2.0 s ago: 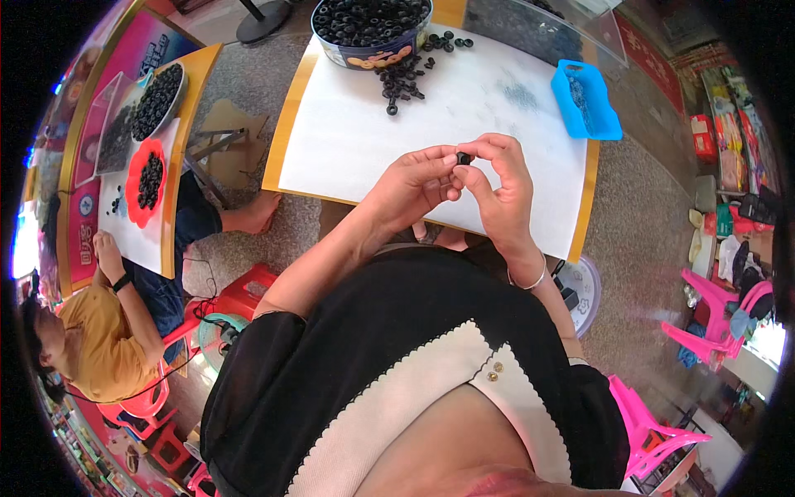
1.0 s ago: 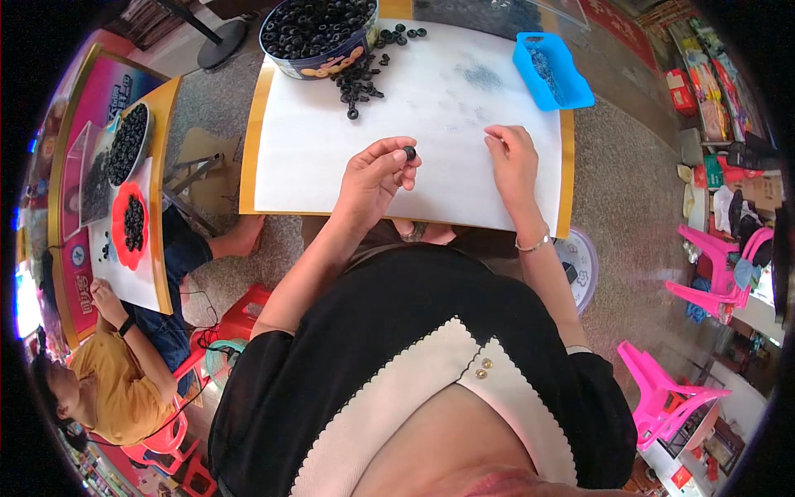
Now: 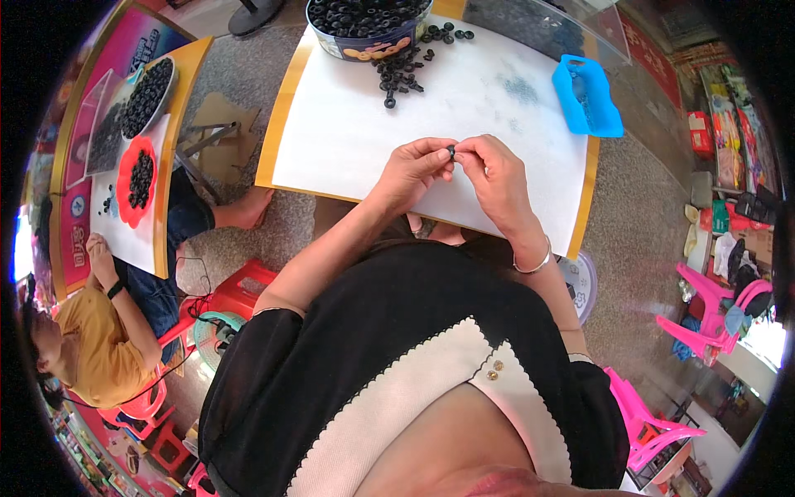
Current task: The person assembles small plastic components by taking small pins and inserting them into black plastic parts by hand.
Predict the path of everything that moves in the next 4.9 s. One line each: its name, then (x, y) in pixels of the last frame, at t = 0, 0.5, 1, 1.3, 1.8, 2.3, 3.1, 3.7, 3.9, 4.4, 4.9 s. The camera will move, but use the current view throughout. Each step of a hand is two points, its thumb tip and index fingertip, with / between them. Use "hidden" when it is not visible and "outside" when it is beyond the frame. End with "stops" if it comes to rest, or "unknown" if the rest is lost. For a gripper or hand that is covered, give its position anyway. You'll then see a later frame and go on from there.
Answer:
black plastic ring part: (451, 152) (454, 152) (450, 149) (451, 152) (425, 143) (427, 146) (485, 152) (482, 150) (479, 147) (476, 147) (476, 154)
small black plastic insert: hidden hidden hidden hidden hidden (442, 91) (501, 149) (499, 155) (499, 156) (486, 155) (485, 162)
left hand: (444, 151)/(454, 145) (447, 156)/(457, 147) (443, 150)/(455, 144) (445, 151)/(457, 145) (416, 143)/(431, 137) (417, 146)/(432, 140) (475, 149)/(490, 146) (474, 151)/(486, 141) (472, 148)/(484, 139) (471, 153)/(477, 135) (471, 161)/(477, 136)
right hand: (464, 154)/(463, 151) (461, 156)/(464, 151) (458, 152)/(461, 151) (459, 147)/(459, 141) (447, 92)/(450, 89) (443, 95)/(441, 87) (508, 160)/(506, 141) (506, 163)/(505, 149) (507, 165)/(505, 150) (498, 165)/(495, 151) (492, 169)/(492, 151)

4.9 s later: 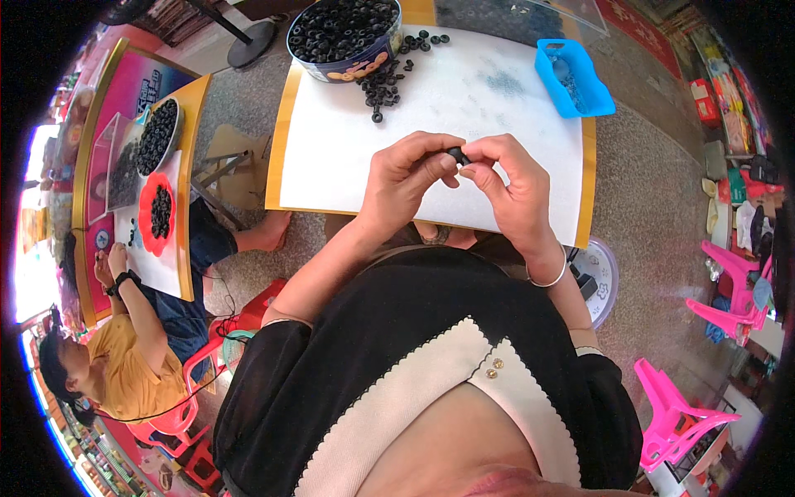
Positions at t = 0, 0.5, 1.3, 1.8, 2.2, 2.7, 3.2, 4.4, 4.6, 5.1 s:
black plastic ring part: (455, 154) (460, 169) (466, 142) (469, 128) outside hidden hidden hidden hidden hidden
black plastic ring part: (376, 117) (376, 117) (376, 117) (376, 117) (376, 117) (370, 117) hidden (418, 138) (419, 141) (413, 145)
left hand: (452, 161)/(455, 136) (456, 168)/(443, 105) (439, 141)/(483, 150) (416, 131)/(439, 130) (378, 133)/(383, 129) (381, 123)/(372, 113) (376, 122)/(374, 114) (401, 133)/(409, 130) (401, 137)/(407, 136) (393, 139)/(406, 137)
right hand: (472, 166)/(468, 148) (466, 178)/(449, 154) (443, 177)/(444, 154) (475, 140)/(459, 119) outside (468, 138)/(463, 130) (462, 158)/(459, 150) (432, 145)/(428, 138) (431, 147)/(429, 139) (420, 156)/(415, 145)

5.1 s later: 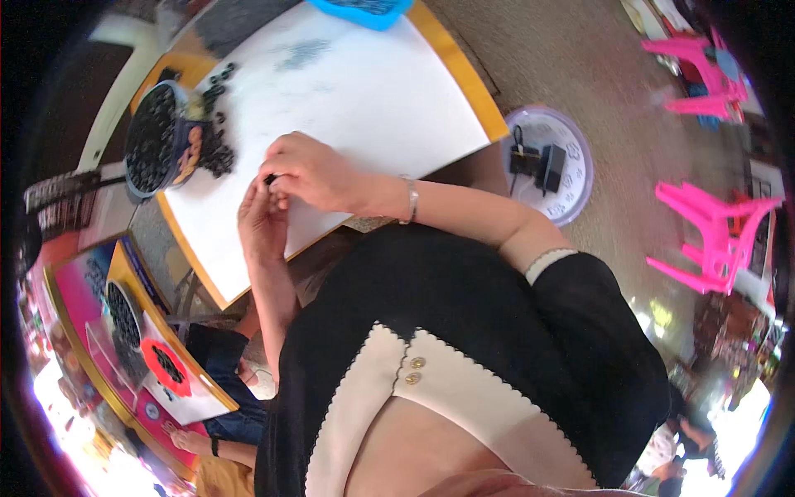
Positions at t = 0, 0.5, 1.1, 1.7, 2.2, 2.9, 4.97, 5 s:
black plastic ring part: (270, 179) (254, 174) (252, 177) (259, 175) (256, 178) (246, 178) (255, 177) (256, 177)
small black plastic insert: hidden hidden hidden hidden hidden (252, 146) (277, 166) (278, 166)
left hand: (258, 183)/(268, 170) (256, 174)/(262, 161) (258, 174)/(263, 158) (266, 172)/(272, 155) (264, 172)/(271, 155) (254, 174)/(261, 156) (272, 167)/(273, 152) (273, 167)/(274, 152)
right hand: (276, 187)/(264, 183) (293, 115)/(284, 108) (266, 159)/(266, 156) (265, 159)/(269, 156) (245, 136)/(243, 128) (259, 145)/(250, 141) (279, 165)/(271, 162) (281, 165)/(272, 160)

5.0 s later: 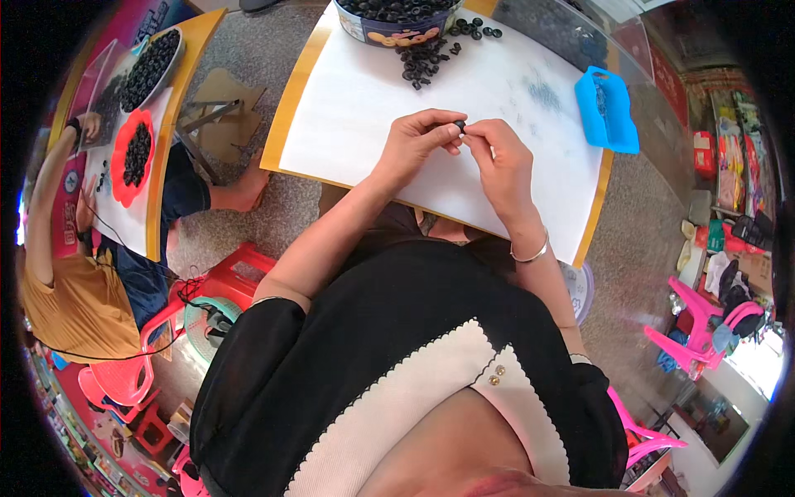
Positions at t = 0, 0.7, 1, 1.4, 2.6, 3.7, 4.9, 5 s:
black plastic ring part: (460, 125) (469, 154) (469, 155) (470, 150) hidden hidden hidden hidden
left hand: (455, 128)/(463, 119) (467, 153)/(465, 113) (468, 150)/(466, 114) (467, 149)/(467, 124) (474, 138)/(479, 134) (469, 174)/(475, 176) (482, 184)/(490, 192) (485, 184)/(488, 193)
right hand: (471, 137)/(471, 128) (474, 164)/(463, 143) (472, 164)/(462, 140) (471, 160)/(465, 140) (462, 155)/(460, 146) (470, 186)/(474, 180) (502, 160)/(471, 175) (503, 154)/(472, 166)

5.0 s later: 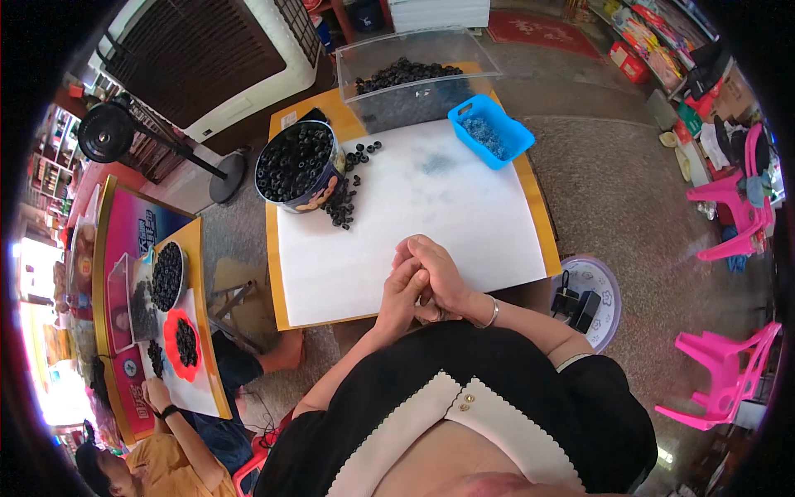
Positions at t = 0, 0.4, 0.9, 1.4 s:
left hand: (424, 268)/(434, 272) (432, 282)/(431, 278) (435, 284)/(434, 281) (438, 291)/(442, 283)
right hand: (417, 241)/(405, 263) (411, 253)/(395, 273) (417, 256)/(400, 268) (425, 262)/(409, 272)

